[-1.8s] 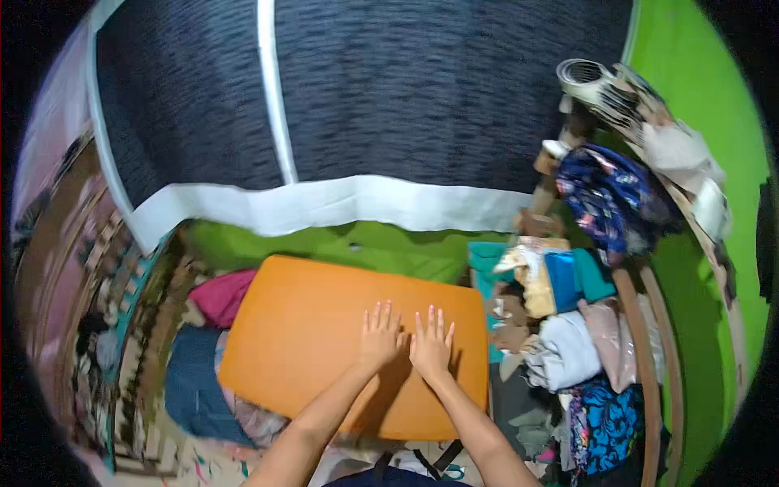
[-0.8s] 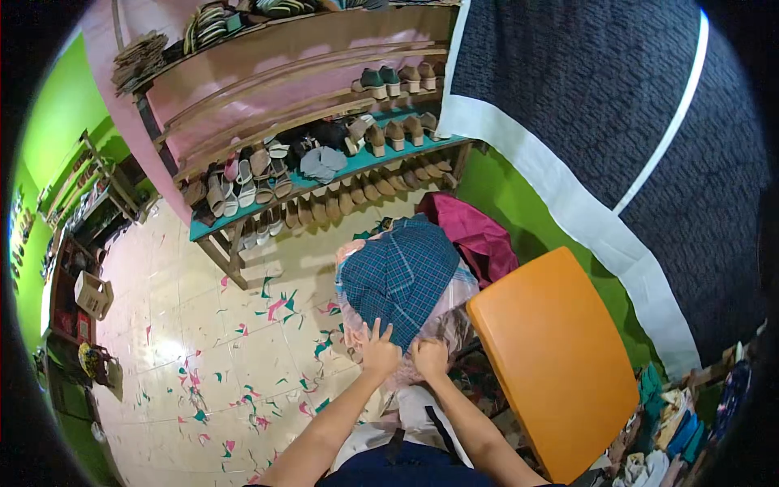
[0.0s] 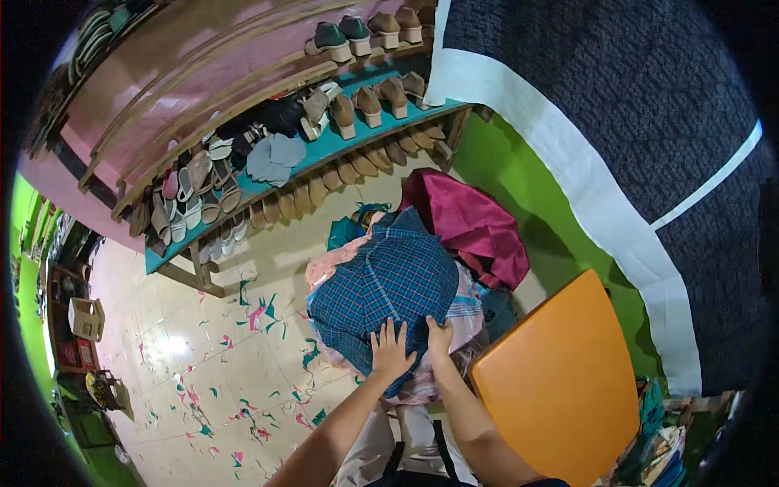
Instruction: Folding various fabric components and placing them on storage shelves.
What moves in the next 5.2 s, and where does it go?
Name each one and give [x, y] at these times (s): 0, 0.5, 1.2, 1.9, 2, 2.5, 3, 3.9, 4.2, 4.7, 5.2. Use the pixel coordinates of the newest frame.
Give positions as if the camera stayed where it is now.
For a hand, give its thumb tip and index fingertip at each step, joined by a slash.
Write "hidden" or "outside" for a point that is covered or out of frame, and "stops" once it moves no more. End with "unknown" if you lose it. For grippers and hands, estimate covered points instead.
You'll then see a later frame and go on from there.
dark blue plaid cloth: [383, 295] [387, 288] [454, 318] [608, 430] [606, 433] [573, 416] [574, 416] [576, 424] [573, 425] [576, 427] [573, 433]
left hand: [414, 353]/[404, 323] [393, 345]/[388, 318] [389, 347]/[376, 316] [559, 409]/[556, 399] [565, 438]/[559, 420] [513, 436]/[506, 429] [496, 444]/[492, 424] [499, 417]/[507, 418] [492, 427]/[501, 427] [494, 435]/[504, 434] [501, 432]/[505, 432]
right hand: [429, 317]/[443, 313] [428, 298]/[419, 295] [540, 300]/[515, 292] [683, 409]/[681, 401] [669, 417]/[664, 411] [564, 458]/[565, 452] [543, 468]/[548, 460] [482, 437]/[500, 433] [479, 431]/[500, 434] [486, 427]/[499, 431] [493, 455]/[495, 451]

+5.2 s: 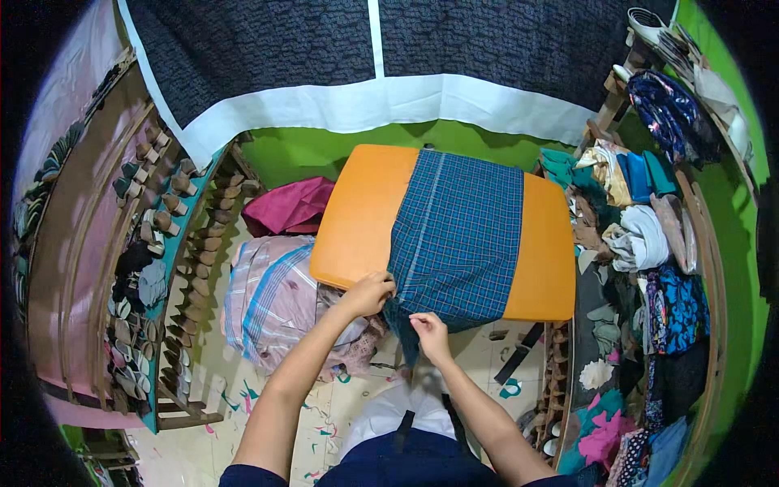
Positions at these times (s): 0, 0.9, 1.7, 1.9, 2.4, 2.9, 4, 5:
dark blue plaid cloth: [456, 243] [454, 242] [453, 254] [457, 255] [458, 277] [469, 208] stops
left hand: [387, 298]/[392, 295] [390, 338]/[408, 319] [407, 315]/[370, 295] [414, 318]/[405, 307] [392, 340]/[401, 330] [396, 175]/[425, 179] [440, 176]/[439, 169] [421, 258]/[429, 247]
right hand: [413, 320]/[411, 317] [468, 325]/[497, 317] [473, 346]/[472, 336] [477, 344]/[474, 333] [516, 342]/[502, 331] [532, 203]/[518, 200] [505, 176]/[508, 174] [491, 277]/[479, 260]

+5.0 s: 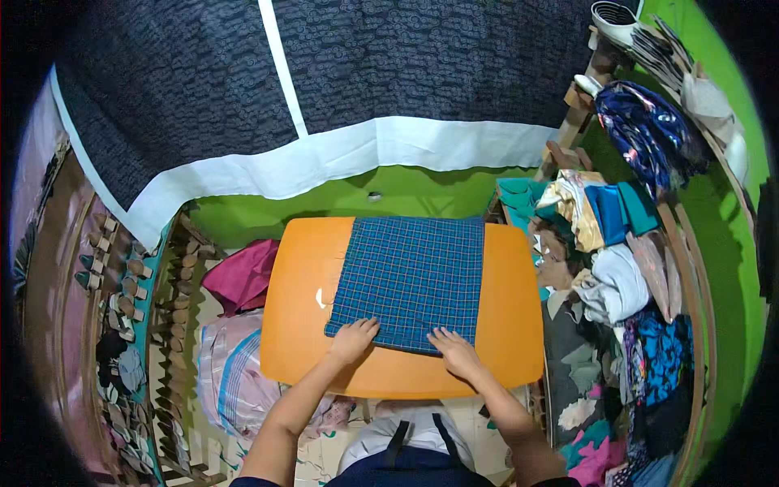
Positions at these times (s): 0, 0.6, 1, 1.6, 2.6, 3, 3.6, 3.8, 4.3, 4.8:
dark blue plaid cloth: [411, 282] [400, 343] [405, 316] [412, 289] [400, 277] [400, 276] [404, 291] [406, 289] [405, 281] [410, 291]
left hand: [370, 341]/[378, 327] [351, 389]/[356, 382] [358, 299]/[357, 292] [403, 289]/[400, 268] [354, 292]/[354, 269] [360, 339]/[382, 323] [365, 300]/[374, 301] [373, 284]/[369, 272] [392, 301]/[391, 279] [390, 312]/[393, 288]
right hand: [447, 351]/[433, 335] [471, 400]/[464, 391] [475, 301]/[473, 293] [430, 284]/[433, 265] [451, 334]/[454, 332] [451, 321]/[434, 313] [451, 310]/[440, 301] [446, 293]/[439, 288] [418, 295]/[422, 276] [440, 298]/[454, 285]

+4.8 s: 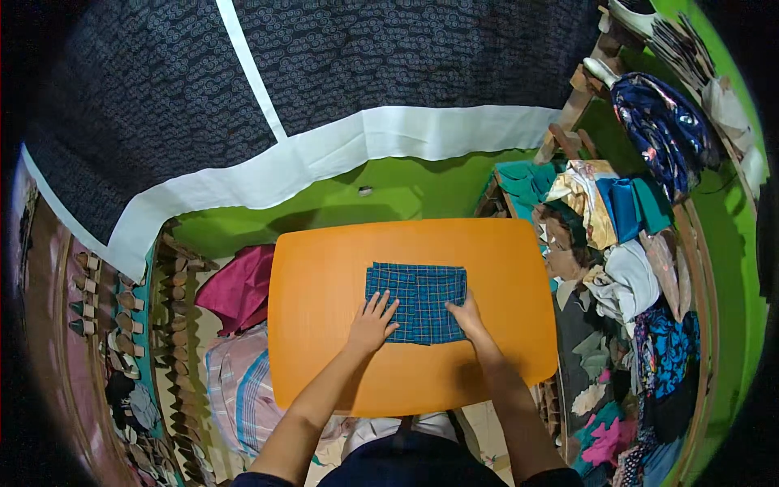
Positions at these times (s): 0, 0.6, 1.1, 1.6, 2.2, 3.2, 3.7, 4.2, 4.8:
dark blue plaid cloth: [416, 303] [441, 308] [465, 323] [617, 291] [697, 226] [693, 232] stops
pink striped cloth with blue border: [243, 392] [243, 392] [243, 392] [243, 392] [243, 392] [243, 392] [243, 392] [243, 392] [222, 423]
left hand: [397, 325]/[397, 300] [405, 308]/[392, 300] [456, 303]/[456, 291] [608, 255]/[606, 230] [697, 191]/[695, 173] [629, 247]/[630, 223] [364, 394]/[348, 381] [317, 452]/[311, 450] [309, 432]/[285, 425]
right hand: [446, 302]/[458, 286] [488, 315]/[493, 311] [483, 313]/[477, 312] [621, 302]/[620, 293] [698, 233]/[697, 229] [630, 249]/[640, 231] [368, 401]/[365, 387] [322, 448]/[323, 442] [284, 402]/[287, 401]

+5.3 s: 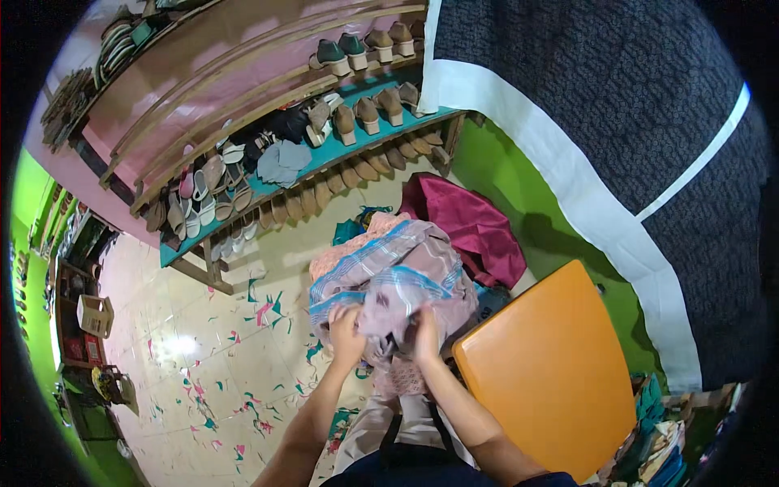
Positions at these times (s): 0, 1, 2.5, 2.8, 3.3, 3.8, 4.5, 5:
pink striped cloth with blue border: [392, 290] [408, 371] [576, 395] [567, 390] [573, 388] [593, 406] [590, 416] [554, 453]
left hand: [370, 326]/[367, 312] [361, 358]/[372, 335] [573, 423]/[586, 405] [547, 419]/[549, 414] [527, 394]/[526, 389] [598, 377]/[608, 363] outside outside
right hand: [421, 308]/[410, 311] [485, 383]/[478, 374] [596, 436]/[598, 433] [578, 448]/[576, 447] [593, 461]/[592, 460] [625, 451]/[632, 445] [591, 460]/[589, 456] outside

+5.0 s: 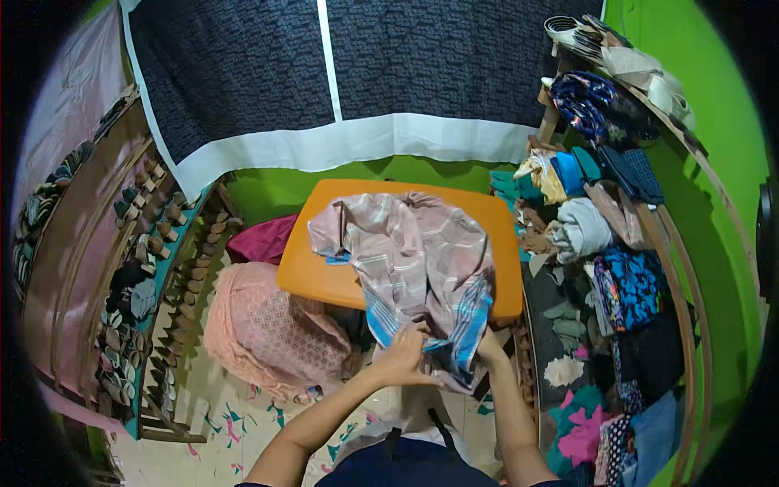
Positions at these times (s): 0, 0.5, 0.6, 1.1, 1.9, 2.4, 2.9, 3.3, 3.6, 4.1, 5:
pink striped cloth with blue border: [414, 268] [442, 381] [451, 388] [468, 386] [451, 379] [433, 373] [445, 378] [436, 370] [418, 368] [420, 346] [416, 233]
left hand: [442, 375]/[432, 336] [465, 438]/[476, 412] [470, 449]/[483, 422] [439, 337]/[460, 335] [386, 367]/[390, 351] [383, 333]/[396, 312] [383, 358]/[392, 353] [391, 350]/[390, 348] [342, 334]/[343, 332] [299, 310]/[291, 310] [298, 169]/[304, 175]
right hand: [458, 331]/[459, 313] [514, 364]/[504, 353] [534, 341]/[518, 334] [484, 364]/[475, 362] [555, 297]/[556, 288] [478, 341]/[450, 331] [533, 335]/[487, 325] [522, 340]/[486, 326] [509, 331]/[503, 326] [552, 269]/[551, 275] [522, 169]/[517, 168]

